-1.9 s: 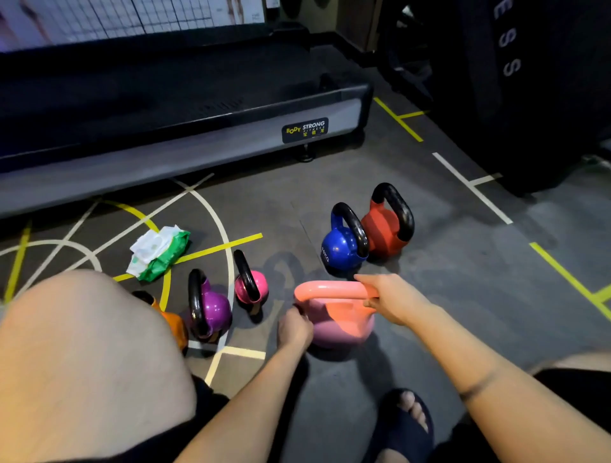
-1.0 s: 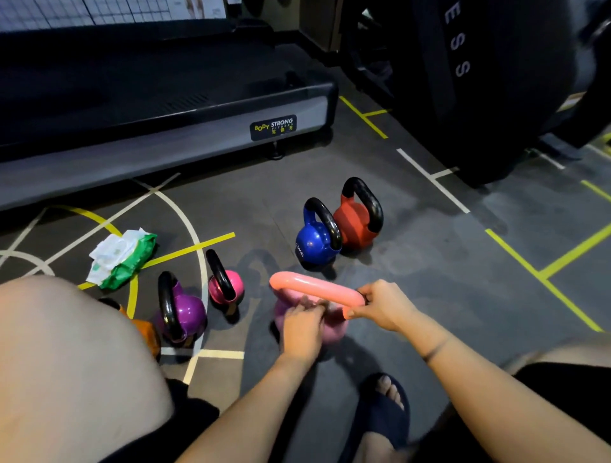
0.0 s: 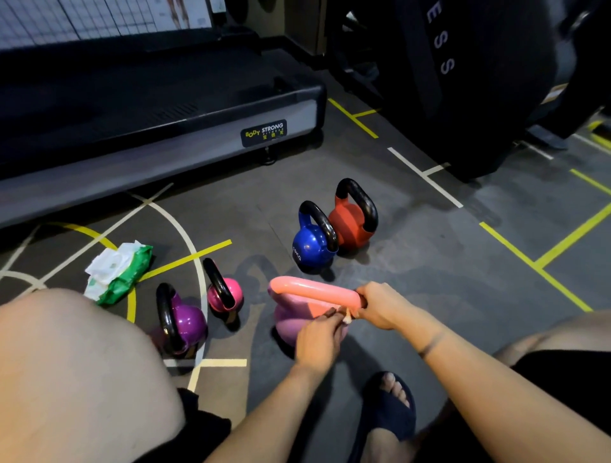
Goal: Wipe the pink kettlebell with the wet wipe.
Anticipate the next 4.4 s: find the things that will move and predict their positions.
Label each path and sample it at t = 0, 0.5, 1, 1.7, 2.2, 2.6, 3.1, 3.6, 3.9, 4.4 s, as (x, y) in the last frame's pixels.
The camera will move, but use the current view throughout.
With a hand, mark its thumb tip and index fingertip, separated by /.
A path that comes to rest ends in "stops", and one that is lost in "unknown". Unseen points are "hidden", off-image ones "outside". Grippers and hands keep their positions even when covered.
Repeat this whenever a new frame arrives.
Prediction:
large light pink kettlebell: (310, 311) (309, 311) (309, 311) (314, 312) (313, 311) (320, 302) stops
white wet wipe: (346, 317) (347, 317) (338, 314) (313, 308) (312, 306) (311, 302) (306, 302) (301, 302) (322, 291) (304, 299)
left hand: (343, 321)/(347, 316) (343, 315)/(351, 316) (334, 314)/(343, 312) (310, 306)/(314, 302) (307, 305)/(310, 299) (305, 305)/(307, 298) (297, 310)/(279, 309) (293, 301)/(288, 281) (294, 294)/(289, 282) (293, 295)/(288, 287)
right hand: (352, 311)/(355, 303) (354, 311)/(354, 303) (351, 312)/(355, 301) (345, 314)/(357, 305) (344, 311)/(354, 298) (353, 287)/(356, 274) (298, 314)/(296, 306) (297, 311)/(295, 299) (319, 296)/(322, 287) (305, 305)/(307, 292)

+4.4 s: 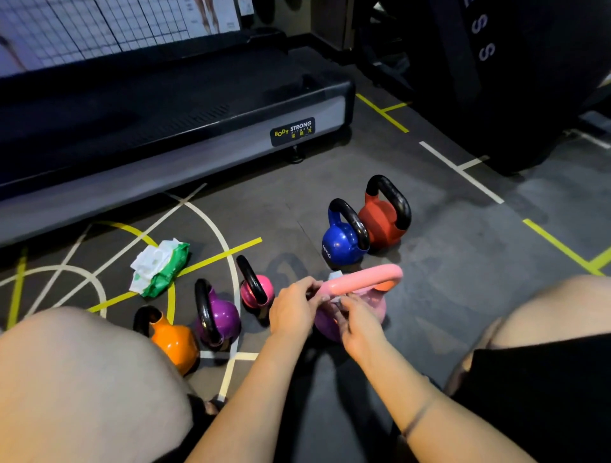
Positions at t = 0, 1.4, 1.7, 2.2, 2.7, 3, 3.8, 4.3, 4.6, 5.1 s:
large light pink kettlebell: (354, 302) (356, 300) (363, 305) (353, 308) (333, 304) (328, 298) (327, 299) (323, 300) (323, 303) (323, 306)
white wet wipe: (336, 298) (352, 296) (382, 297) (402, 300) (344, 276) (330, 276) (334, 262) (333, 255) (332, 252) (335, 265)
left hand: (326, 293)/(321, 285) (327, 295)/(323, 288) (363, 266)/(349, 249) (359, 280)/(339, 290) (339, 280)/(311, 256) (339, 280)/(316, 253) (330, 281)/(314, 262) (329, 290)/(321, 273) stops
right hand: (338, 303)/(339, 291) (351, 306)/(346, 298) (386, 309)/(379, 314) (403, 305)/(393, 308) (344, 283)/(340, 280) (329, 274)/(320, 265) (329, 266)/(324, 263) (333, 264)/(328, 258) (330, 261)/(325, 254) (334, 280)/(332, 266)

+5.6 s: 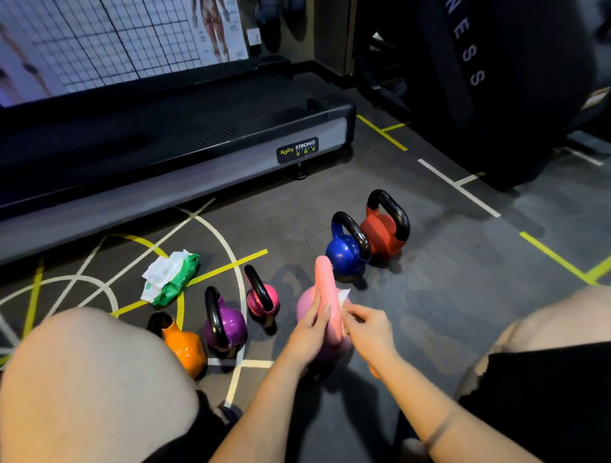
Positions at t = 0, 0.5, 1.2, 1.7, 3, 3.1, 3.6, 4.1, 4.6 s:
white wet wipe: (343, 300) (347, 315) (347, 336) (345, 349) (350, 284) (360, 282) (386, 276) (372, 295) (353, 289)
left hand: (329, 305)/(323, 289) (331, 300)/(323, 284) (334, 304)/(326, 284) (335, 304)/(326, 286) (321, 293)/(354, 282) (319, 303)/(339, 296) (353, 306)/(325, 286) (330, 298)/(322, 296) (336, 300)/(317, 278)
right hand: (343, 316)/(338, 304) (349, 334)/(340, 334) (351, 327)/(338, 322) (348, 344)/(332, 333) (359, 286)/(351, 281) (369, 282)/(362, 280) (386, 272)/(387, 273) (374, 300)/(369, 296) (363, 290)/(359, 282)

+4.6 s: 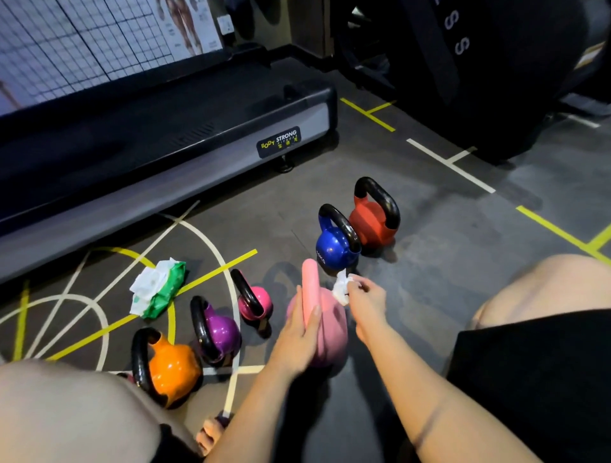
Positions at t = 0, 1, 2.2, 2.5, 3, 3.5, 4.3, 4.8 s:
white wet wipe: (342, 287) (323, 289) (322, 283) (320, 270) (319, 286) (323, 311) (324, 356) (326, 362)
right hand: (353, 287)/(348, 279) (320, 286)/(315, 278) (321, 287)/(315, 273) (319, 278)/(314, 265) (319, 290)/(315, 278) (326, 317)/(315, 304) (326, 352)/(320, 333) (330, 355)/(316, 345)

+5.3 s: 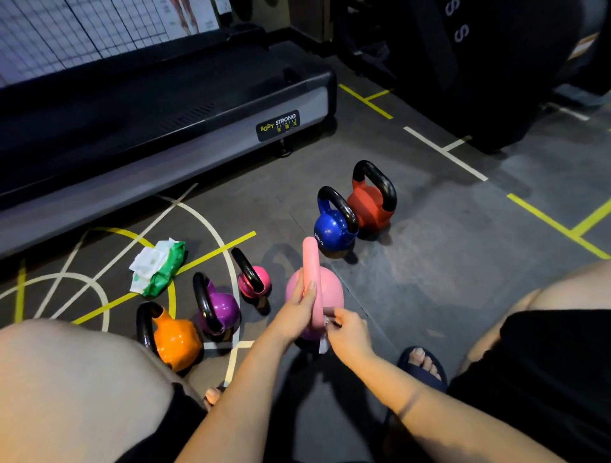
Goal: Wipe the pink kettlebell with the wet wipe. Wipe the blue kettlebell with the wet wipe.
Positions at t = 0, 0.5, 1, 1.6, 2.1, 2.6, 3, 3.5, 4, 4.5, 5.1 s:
large light pink kettlebell: (314, 292) (313, 291) (314, 294) (313, 296) (302, 267) (284, 237) stops
white wet wipe: (326, 333) (325, 331) (331, 292) hidden hidden hidden hidden hidden hidden hidden (361, 321)
blue kettlebell with black handle: (336, 223) (336, 223) (336, 223) (336, 223) (336, 223) (336, 223) (336, 223) (334, 222) (335, 229) (342, 272) (351, 286)
left hand: (314, 279)/(305, 266) (317, 276)/(310, 266) (320, 277)/(313, 267) (258, 268)/(256, 263) (258, 275)/(250, 261) (260, 276)/(252, 258) (255, 276)/(251, 259) (273, 275)/(267, 262) (292, 301)/(289, 291) (295, 306)/(297, 297) (331, 306)/(334, 294)
right hand: (329, 328)/(316, 315) (329, 321)/(322, 297) (338, 280)/(327, 275) (294, 278)/(316, 275) (300, 251)/(306, 248) (277, 213)/(284, 211) (272, 205)/(287, 211) (332, 210)/(347, 216) (337, 241)/(342, 240) (331, 287)/(345, 288) (341, 283)/(349, 291)

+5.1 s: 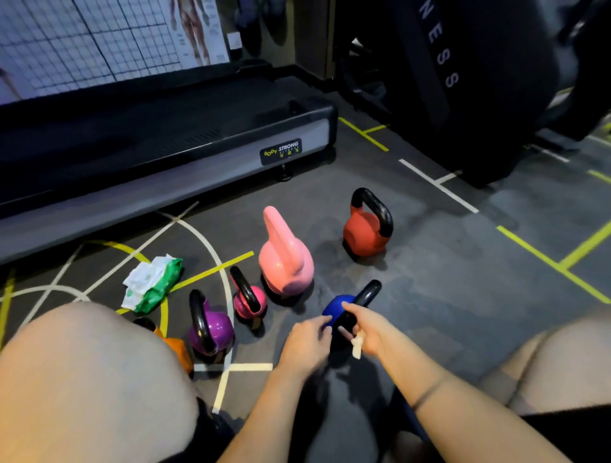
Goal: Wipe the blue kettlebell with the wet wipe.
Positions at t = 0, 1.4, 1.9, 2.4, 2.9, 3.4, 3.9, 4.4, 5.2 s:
white wet wipe: (357, 346) (372, 319) (374, 304) (376, 301) (361, 286) (355, 288) (360, 287) (363, 286) (318, 307)
blue kettlebell with black handle: (347, 309) (348, 313) (348, 317) (348, 316) (342, 318) (340, 320) (341, 321) (342, 320) (346, 315)
left hand: (329, 328)/(331, 316) (316, 318)/(339, 280) (325, 321)/(337, 287) (323, 325)/(328, 297) (326, 328)/(327, 296) (323, 334)/(325, 300) (321, 339)/(323, 304) (323, 339)/(324, 304) (315, 335)/(316, 308)
right hand: (339, 305)/(346, 314) (376, 321)/(365, 307) (376, 303)/(371, 298) (381, 290)/(377, 296) (368, 286)/(363, 297) (361, 296)/(358, 296) (366, 300)/(361, 291) (370, 300)/(367, 292) (335, 323)/(309, 304)

